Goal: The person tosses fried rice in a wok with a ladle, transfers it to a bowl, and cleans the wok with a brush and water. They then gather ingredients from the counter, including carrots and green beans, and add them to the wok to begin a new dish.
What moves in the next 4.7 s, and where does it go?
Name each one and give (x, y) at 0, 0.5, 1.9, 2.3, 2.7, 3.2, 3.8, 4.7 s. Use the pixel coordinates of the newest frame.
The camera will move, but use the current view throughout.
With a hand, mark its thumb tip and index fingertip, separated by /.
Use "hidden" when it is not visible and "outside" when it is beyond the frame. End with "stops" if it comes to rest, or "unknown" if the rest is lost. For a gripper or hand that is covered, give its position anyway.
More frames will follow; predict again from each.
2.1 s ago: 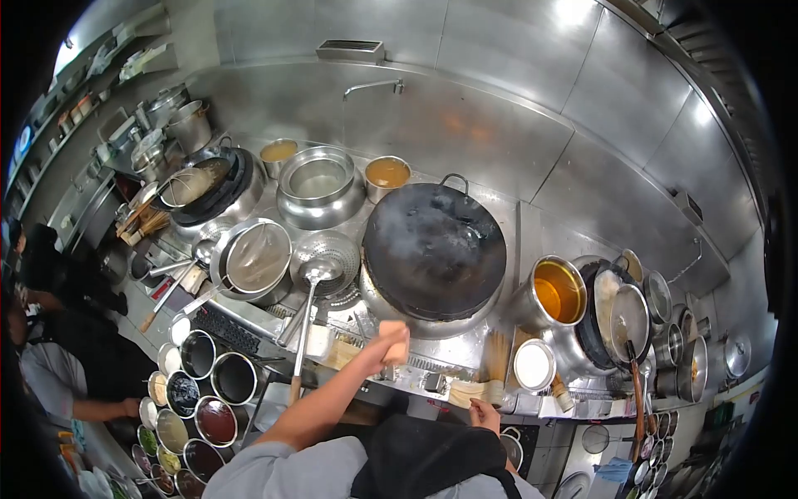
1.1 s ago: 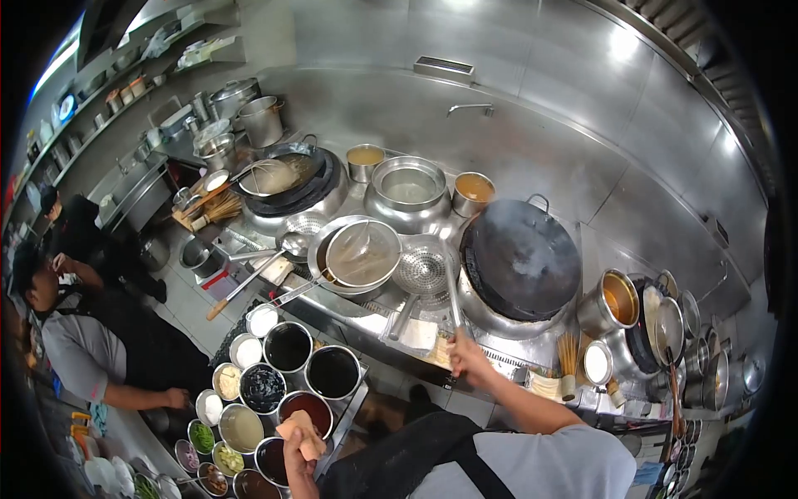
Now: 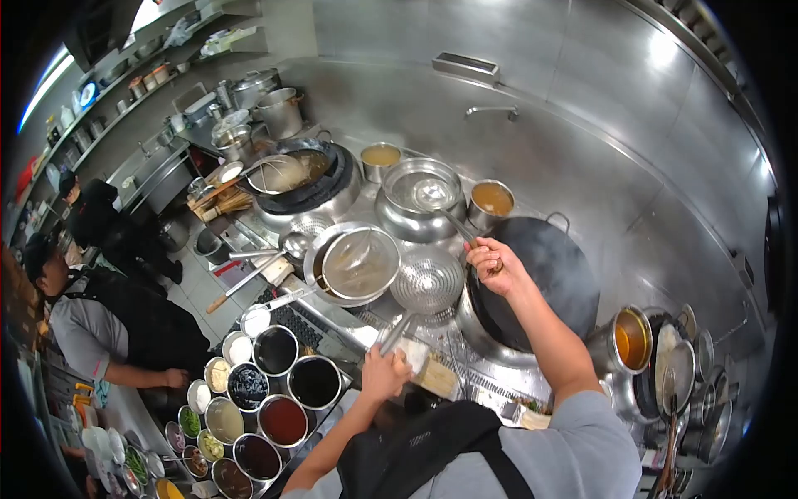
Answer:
orange folded cloth: (399, 363) (395, 348) (340, 430) (476, 388) (538, 370) (530, 370) stops
long steel ladle with wooden handle: (451, 217) (454, 320) (400, 335) stops
bamboo wok brush: (566, 400) (566, 400) (567, 395) (576, 399) (562, 421) (580, 267) (604, 248) (622, 281)
left hand: (412, 371)/(395, 353) (408, 356)/(393, 334) (358, 429)/(345, 412) (486, 396)/(482, 373) (540, 380)/(541, 359) (535, 376)/(534, 360) (524, 376)/(529, 359) (528, 379)/(529, 362)
right hand: (480, 236)/(470, 241) (501, 363)/(490, 367) (558, 413)/(578, 400) (563, 433)/(584, 418) (564, 437)/(574, 424) (590, 288)/(592, 281) (585, 274)/(593, 266) (616, 308)/(630, 294)

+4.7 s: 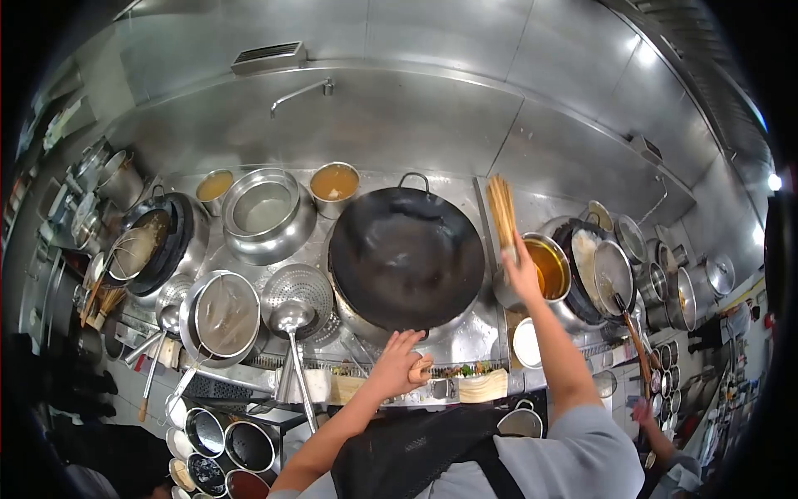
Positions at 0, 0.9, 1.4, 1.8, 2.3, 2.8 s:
orange folded cloth: (420, 368) (367, 415) outside outside (315, 498) (379, 443)
long steel ladle with wooden handle: (298, 362) (298, 362) (298, 362) (322, 360) (553, 304) (568, 308)
bamboo wok brush: (504, 218) (491, 349) stops
left hand: (429, 376)/(422, 357) (388, 419)/(368, 404) outside/(317, 495) outside outside/(317, 485) (399, 448)/(383, 431)
right hand: (503, 258)/(516, 235) (432, 425)/(432, 417) (401, 430)/(407, 426) (315, 441)/(317, 431) (545, 402)/(543, 391) (574, 365)/(574, 367)

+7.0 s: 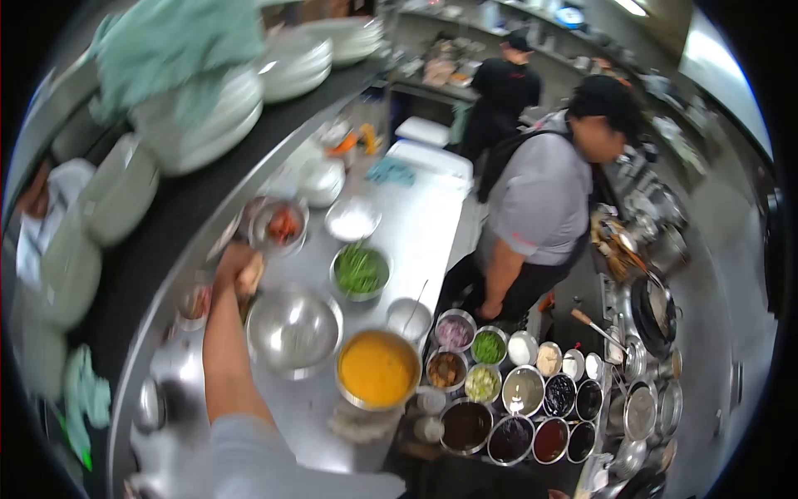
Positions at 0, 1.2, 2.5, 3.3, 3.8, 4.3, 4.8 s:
orange folded cloth: (249, 274) (364, 341) (302, 463) (252, 491) outside outside outside
small steel bowl: (278, 227) (283, 469) (283, 469) (283, 469) outside outside outside
steel bowl of green beans: (359, 271) (359, 271) (322, 366) (277, 396) stops
carrot strips with meat pieces: (283, 225) hidden (291, 468) (291, 468) outside outside (657, 484)
left hand: (255, 254)/(250, 260) (367, 312)/(375, 315) (300, 426)/(304, 431) (255, 473)/(251, 475) unknown
right hand: (541, 498)/(545, 492) (551, 483)/(552, 477) outside outside unknown

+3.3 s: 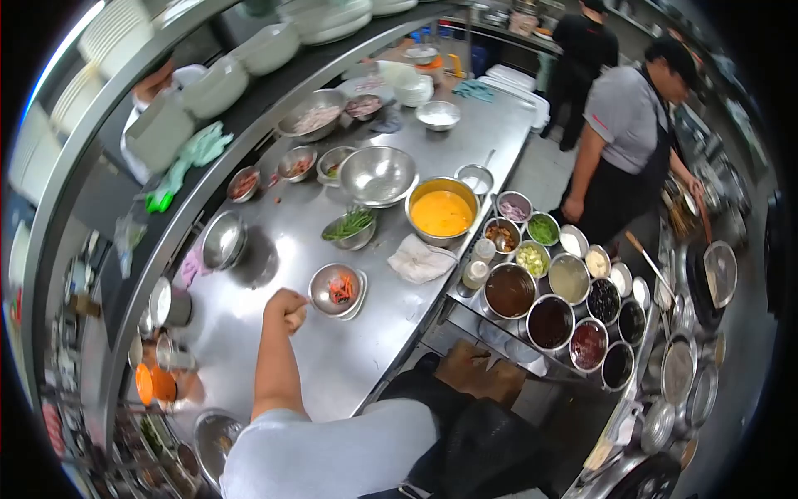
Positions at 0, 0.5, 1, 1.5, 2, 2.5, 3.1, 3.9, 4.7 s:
orange folded cloth: (297, 317) (415, 397) (566, 461) (662, 477) (657, 477) (652, 478) (521, 415) (363, 426) hidden
long steel ladle with wooden handle: hidden outside hidden hidden hidden hidden hidden (622, 395) (605, 396)
small steel bowl: (334, 288) (428, 323) (571, 364) (672, 491) outside (669, 491) (555, 370) (315, 339) (315, 339)
carrot strips with meat pieces: (342, 288) (433, 322) (566, 360) (674, 463) outside stops

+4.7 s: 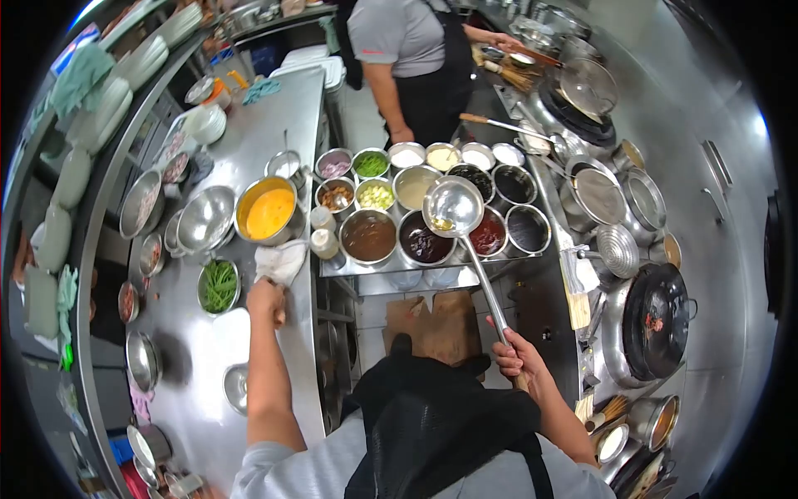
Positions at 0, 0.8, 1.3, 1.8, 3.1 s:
long steel ladle with wooden handle: (478, 266) (674, 353) (673, 349) (671, 353) (677, 339)
left hand: (280, 286)/(273, 284) (474, 363)/(479, 348) (518, 360)/(515, 354) (497, 327)/(491, 334) (565, 399)/(566, 397)
right hand: (509, 327)/(492, 318) (651, 381)/(660, 373) (653, 378)/(661, 372) (652, 383)/(659, 376) (659, 377)/(665, 372)

